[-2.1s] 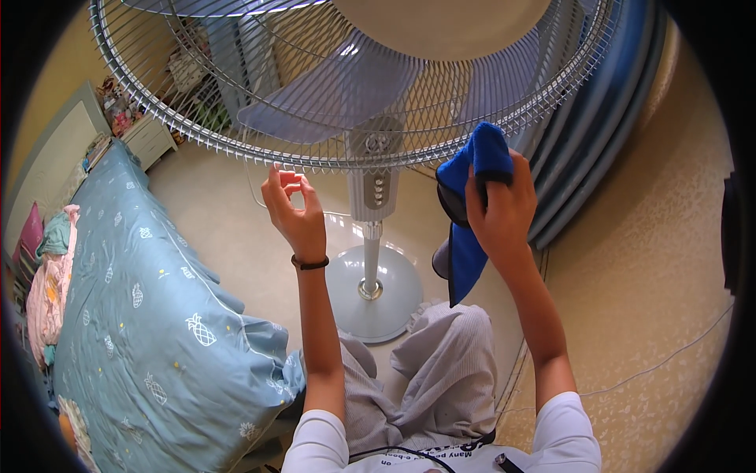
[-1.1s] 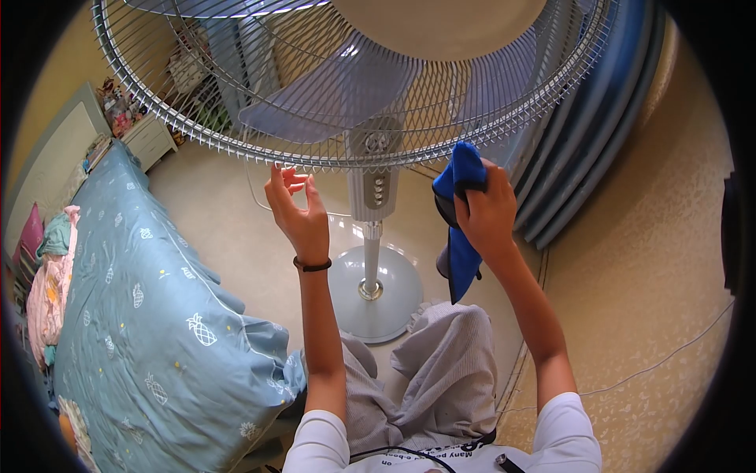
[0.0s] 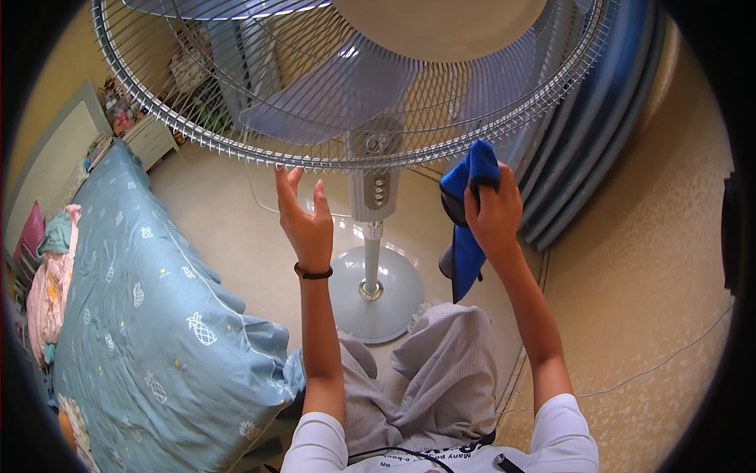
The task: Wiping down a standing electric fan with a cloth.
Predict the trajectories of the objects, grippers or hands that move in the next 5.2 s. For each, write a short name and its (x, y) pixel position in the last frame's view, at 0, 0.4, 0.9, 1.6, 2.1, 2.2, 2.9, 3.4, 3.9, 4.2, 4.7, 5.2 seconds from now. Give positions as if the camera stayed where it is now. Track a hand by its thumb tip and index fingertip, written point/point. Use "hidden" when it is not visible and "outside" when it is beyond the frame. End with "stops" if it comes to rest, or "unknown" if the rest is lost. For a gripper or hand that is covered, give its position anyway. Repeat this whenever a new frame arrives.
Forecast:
blue cleaning cloth with black trim: (464, 207) (465, 195) (466, 207) (466, 213) (456, 198) (456, 202) (454, 200) (453, 216) (447, 202) (445, 212) (446, 208) (439, 208)
left hand: (318, 187)/(277, 161) (317, 188)/(277, 160) (316, 188)/(277, 159) (315, 190)/(262, 168) (373, 202)/(357, 167) (372, 202)/(355, 166) (372, 203)/(349, 166) (375, 204)/(348, 168) (392, 210)/(372, 171) stops
right hand: (470, 192)/(477, 182) (467, 177)/(475, 168) (468, 194)/(474, 181) (468, 200)/(472, 184) (462, 180)/(471, 171) (461, 185)/(468, 175) (457, 181)/(466, 169) (457, 201)/(462, 190) (453, 186)/(460, 172) (451, 195)/(456, 183) (452, 192)/(459, 177) (442, 192)/(450, 184)

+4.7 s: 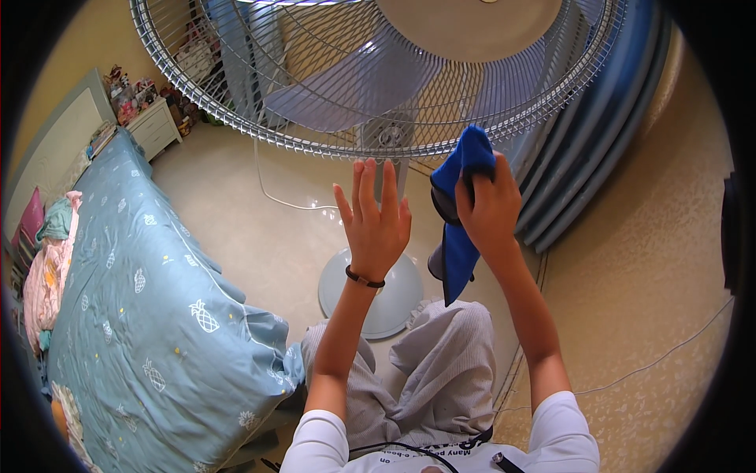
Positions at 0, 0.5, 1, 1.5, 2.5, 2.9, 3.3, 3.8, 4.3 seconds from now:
blue cleaning cloth with black trim: (455, 201) (448, 202) (451, 203) (455, 197) (443, 198) (438, 216) (436, 218) (434, 217) (423, 206)
right hand: (461, 187)/(468, 172) (451, 187)/(459, 179) (457, 191)/(462, 182) (459, 180)/(463, 171) (447, 185)/(455, 168) (446, 197)/(454, 187) (437, 202)/(445, 190) (430, 195)/(441, 188) (413, 207)/(422, 198)

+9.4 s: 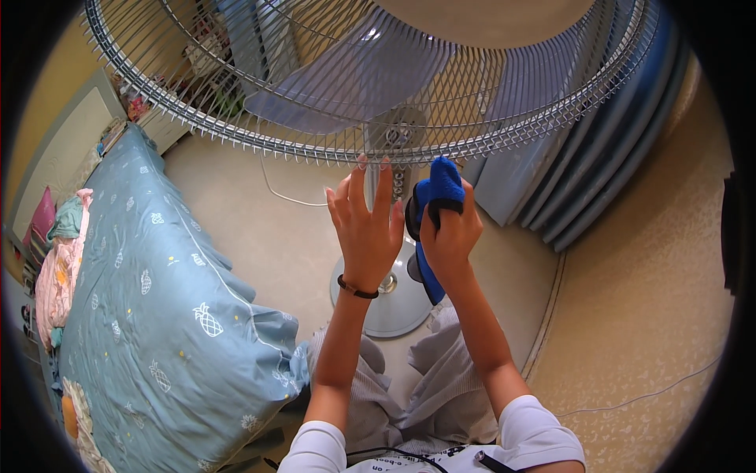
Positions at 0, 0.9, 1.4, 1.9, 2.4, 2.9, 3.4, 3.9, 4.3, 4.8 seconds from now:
blue cleaning cloth with black trim: (433, 209) (430, 208) (431, 208) (432, 207) (431, 206) (433, 230) (434, 222) (437, 230) (442, 237) (449, 239)
gray standing electric fan: (397, 119) (397, 119) (397, 119) (397, 119) (397, 119) (397, 119) (397, 119) (395, 127) (401, 127) (413, 128)
left hand: (396, 205)/(385, 163) (395, 202)/(384, 163) (393, 204)/(383, 163) (394, 203)/(383, 162) (392, 204)/(383, 163) (362, 202)/(357, 170) (387, 204)/(361, 171) (355, 177)/(342, 135) (383, 178)/(362, 160) (366, 165)/(351, 163)
right hand: (424, 207)/(433, 193) (424, 208)/(432, 199) (424, 207)/(431, 191) (424, 208)/(432, 196) (427, 205)/(436, 194) (438, 204)/(443, 200) (438, 193)/(438, 179) (435, 187)/(442, 177) (439, 197)/(446, 186) (449, 198)/(453, 188)

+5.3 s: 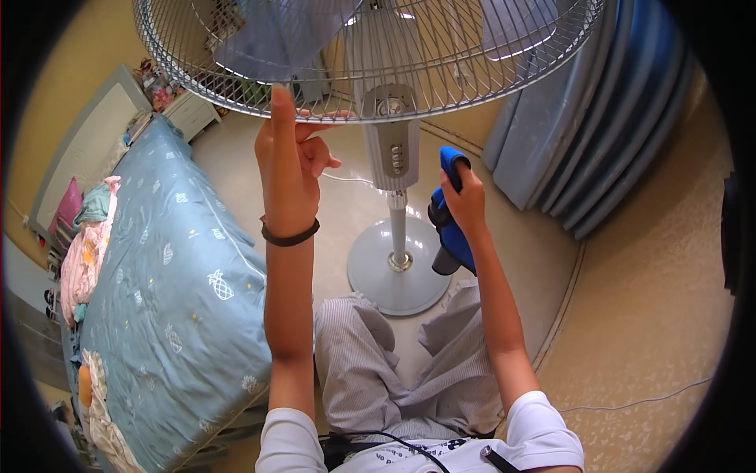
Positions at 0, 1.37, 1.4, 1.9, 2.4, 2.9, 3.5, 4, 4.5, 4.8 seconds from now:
blue cleaning cloth with black trim: (446, 213) (455, 219) (455, 218) (458, 217) (449, 197) (413, 112) (411, 94) (417, 104) (410, 141) (408, 145)
left hand: (272, 94)/(309, 117) (252, 96)/(300, 103) (254, 97)/(302, 102) (265, 97)/(310, 96) (269, 108)/(313, 101) (367, 159)/(343, 144) (391, 141)/(374, 121) (392, 140)/(374, 120) (388, 138)/(371, 118) (384, 136)/(367, 119)
right hand: (444, 174)/(450, 163) (453, 175)/(459, 162) (453, 176)/(460, 162) (456, 176)/(462, 163) (443, 160)/(444, 153) (416, 125)/(412, 107) (413, 113)/(408, 98) (413, 117)/(413, 100) (406, 107)/(408, 97) (403, 111)/(406, 96)

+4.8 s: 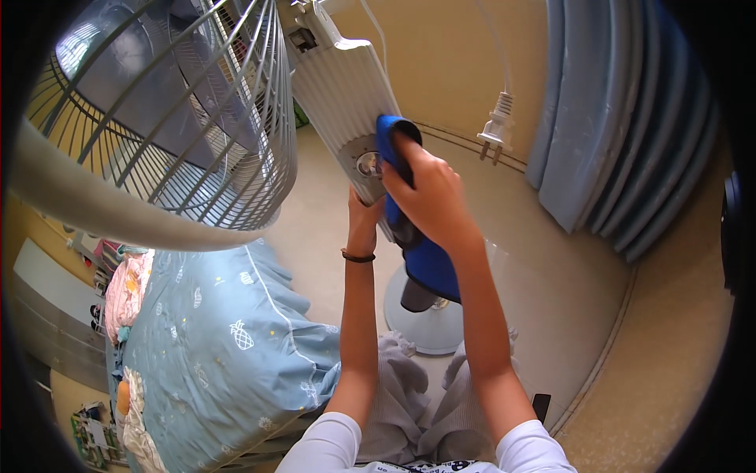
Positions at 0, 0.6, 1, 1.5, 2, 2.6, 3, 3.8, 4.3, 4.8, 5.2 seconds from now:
blue cleaning cloth with black trim: (400, 210) (395, 204) (412, 218) (399, 215) (390, 205) (399, 169) (392, 151) (397, 149) (392, 143) (386, 131) (392, 146)
right hand: (389, 170)/(396, 145) (385, 165)/(390, 140) (399, 179)/(404, 150) (385, 177)/(395, 145) (380, 165)/(389, 140) (397, 180)/(398, 148) (389, 166)/(392, 142) (398, 188)/(399, 162) (393, 180)/(393, 158) (390, 168)/(389, 145) (396, 184)/(396, 162)

